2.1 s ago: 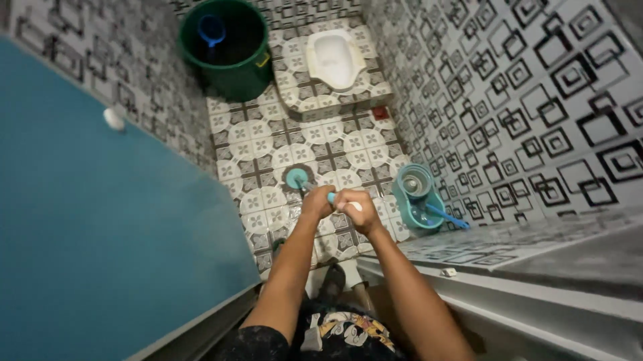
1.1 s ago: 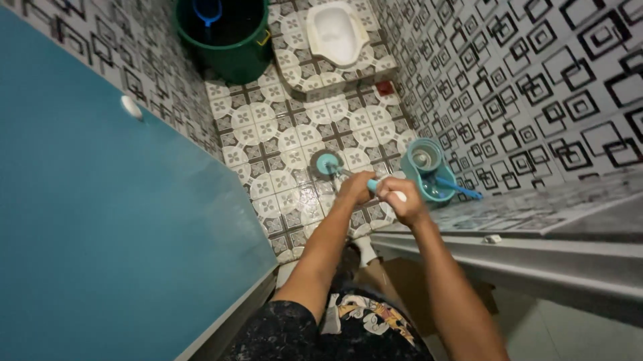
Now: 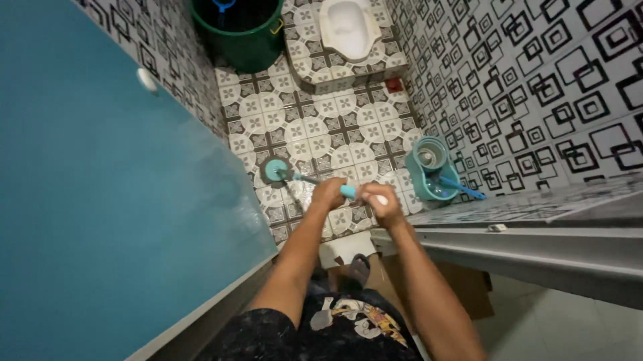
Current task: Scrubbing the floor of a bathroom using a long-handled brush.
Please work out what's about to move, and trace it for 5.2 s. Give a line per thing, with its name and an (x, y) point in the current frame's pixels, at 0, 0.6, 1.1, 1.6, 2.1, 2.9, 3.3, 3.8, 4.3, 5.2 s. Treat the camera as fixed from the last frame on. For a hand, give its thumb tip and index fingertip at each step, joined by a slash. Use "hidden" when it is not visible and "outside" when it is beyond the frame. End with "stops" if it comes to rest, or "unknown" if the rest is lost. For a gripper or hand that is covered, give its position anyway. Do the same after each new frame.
long-handled brush with round teal head: (313, 182) (410, 193) (326, 204) (326, 208) (407, 205) (285, 211) (280, 200) (267, 180) (248, 175) (304, 158)
left hand: (342, 196)/(345, 188) (426, 215)/(424, 209) (356, 215)/(357, 208) (358, 217)/(360, 211) (427, 227)/(426, 219) (321, 212)/(320, 207) (318, 208)/(317, 199) (303, 188)/(304, 182) (284, 179)/(283, 174) (336, 177)/(339, 172)
right hand: (365, 196)/(361, 201) (445, 221)/(442, 227) (389, 216)/(384, 223) (386, 222)/(384, 231) (443, 234)/(440, 241) (337, 216)/(339, 222) (329, 210)/(328, 217) (314, 191)/(314, 198) (279, 186)/(283, 190) (352, 178)/(353, 182)

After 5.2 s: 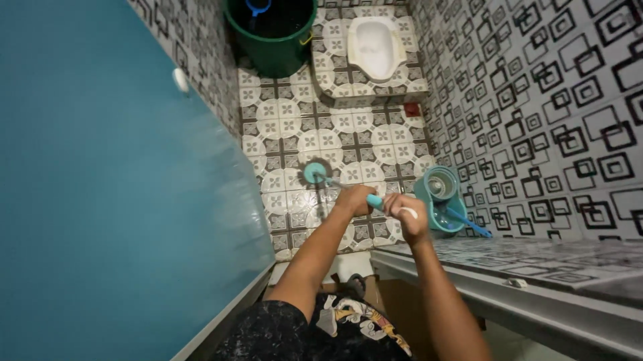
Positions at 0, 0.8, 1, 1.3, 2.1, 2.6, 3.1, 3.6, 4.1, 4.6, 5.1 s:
long-handled brush with round teal head: (342, 187) (326, 179) (340, 176) (324, 181) (306, 173) (322, 163) (284, 161) (316, 151) (320, 143) (267, 148) (340, 139)
left hand: (368, 206)/(371, 201) (353, 199)/(354, 194) (361, 199)/(365, 189) (351, 197)/(354, 190) (343, 182)/(348, 167) (355, 177)/(351, 172) (319, 173)/(317, 165) (354, 164)/(355, 157) (352, 162)/(357, 157) (301, 163)/(306, 155) (366, 165)/(368, 158)
right hand: (396, 213)/(396, 217) (374, 204)/(371, 211) (371, 203)/(370, 209) (366, 202)/(370, 207) (351, 179)/(350, 188) (349, 181)/(353, 186) (307, 172)/(312, 175) (353, 160)/(354, 165) (367, 155)/(365, 161) (319, 154)/(320, 160) (369, 157)/(370, 168)

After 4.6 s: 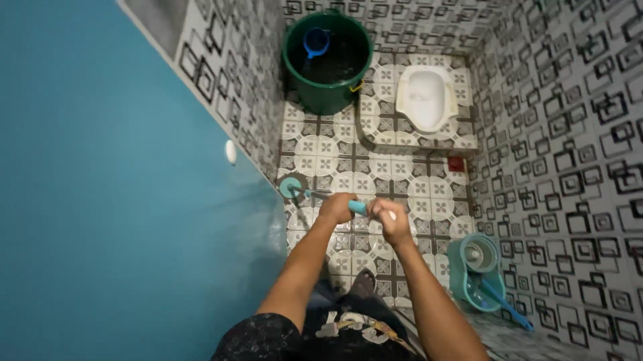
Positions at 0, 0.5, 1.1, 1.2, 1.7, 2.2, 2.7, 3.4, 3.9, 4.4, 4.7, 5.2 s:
long-handled brush with round teal head: (323, 198) (397, 198) (337, 184) (326, 186) (357, 192) (355, 186) (324, 183) (413, 164) (379, 169) (407, 158) (416, 146) (353, 129)
left hand: (351, 212)/(356, 205) (417, 223)/(420, 215) (363, 204)/(366, 200) (352, 204)/(356, 198) (383, 213)/(388, 209) (382, 206)/(382, 200) (347, 201)/(351, 196) (434, 184)/(435, 178) (397, 184)/(401, 178) (432, 170)/(430, 168) (441, 165)/(436, 160) (377, 145)/(375, 137)
right hand: (378, 214)/(378, 218) (433, 226)/(432, 236) (386, 205)/(387, 211) (377, 205)/(376, 211) (415, 213)/(410, 221) (402, 207)/(400, 213) (371, 198)/(371, 204) (460, 183)/(461, 187) (447, 179)/(444, 182) (463, 169)/(463, 172) (467, 165)/(466, 169) (394, 134)/(391, 137)

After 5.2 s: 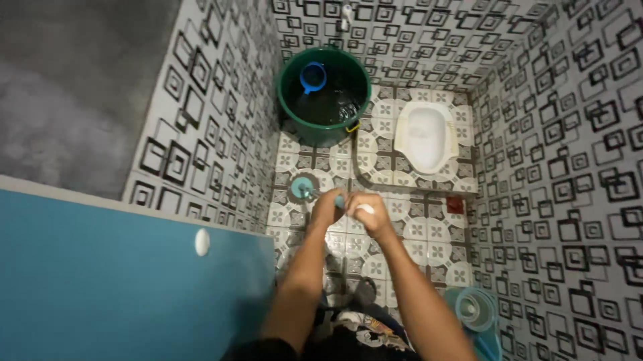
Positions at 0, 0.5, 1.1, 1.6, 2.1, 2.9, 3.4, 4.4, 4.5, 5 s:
long-handled brush with round teal head: (320, 195) (294, 185) (331, 180) (287, 180) (350, 173) (301, 173) (345, 178) (346, 208) (358, 204) (374, 186)
left hand: (347, 207)/(345, 198) (324, 183)/(318, 172) (351, 187)/(349, 177) (322, 183)/(318, 178) (372, 188)/(370, 177) (331, 188)/(332, 180) (369, 193)/(369, 189) (376, 215)/(374, 204) (389, 211)/(386, 204) (401, 194)/(395, 188)
right hand: (355, 212)/(353, 214) (309, 187)/(312, 193) (329, 193)/(330, 194) (316, 186)/(317, 191) (359, 185)/(360, 189) (334, 186)/(334, 193) (352, 188)/(359, 196) (389, 215)/(392, 220) (403, 213)/(404, 218) (412, 197)/(410, 201)

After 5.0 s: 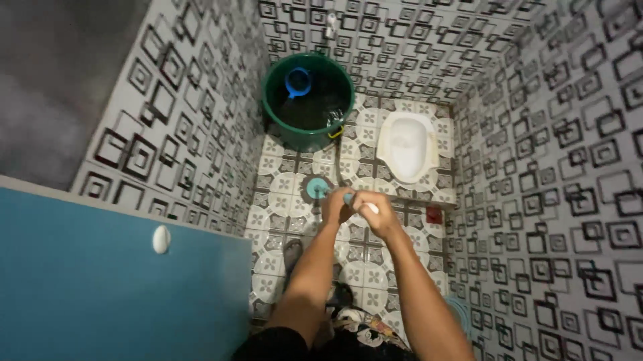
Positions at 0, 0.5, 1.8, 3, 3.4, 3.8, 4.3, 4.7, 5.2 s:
long-handled brush with round teal head: (330, 193) (267, 163) (272, 143) (309, 126) (312, 128) (307, 133) (257, 123) (252, 120) (258, 127)
left hand: (359, 202)/(355, 195) (300, 167)/(294, 166) (304, 152)/(306, 147) (340, 149)/(338, 145) (344, 149)/(341, 147) (335, 153)/(337, 151) (282, 137)/(284, 133) (284, 142)/(281, 136) (296, 134)/(298, 126)
right hand: (360, 206)/(359, 209) (294, 164)/(295, 169) (300, 133)/(299, 137) (324, 130)/(329, 137) (323, 125)/(327, 131) (340, 129)/(340, 135) (275, 140)/(274, 141) (270, 126)/(270, 131) (286, 92)/(286, 101)

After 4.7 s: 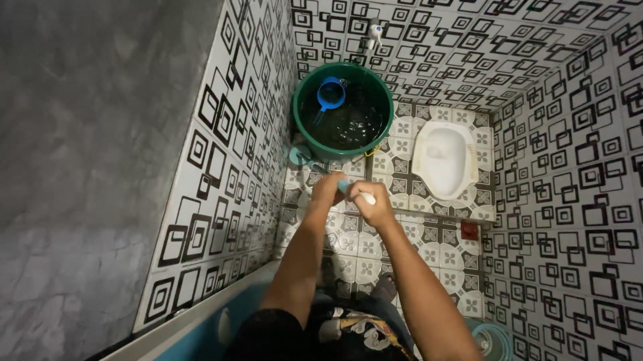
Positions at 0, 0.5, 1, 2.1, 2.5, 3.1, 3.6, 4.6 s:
long-handled brush with round teal head: (323, 171) (329, 181) (320, 177) (328, 184) (320, 165) (324, 173) (325, 186) (358, 188)
left hand: (346, 190)/(343, 182) (362, 185)/(364, 175) (350, 185)/(344, 173) (357, 182)/(355, 171) (337, 174)/(336, 168) (355, 180)/(354, 174) (357, 179)/(353, 166) (382, 200)/(381, 197)
right hand: (355, 196)/(354, 200) (381, 164)/(376, 171) (350, 191)/(348, 193) (379, 158)/(372, 167) (344, 192)/(342, 193) (370, 170)/(366, 177) (375, 163)/(368, 172) (411, 205)/(406, 208)

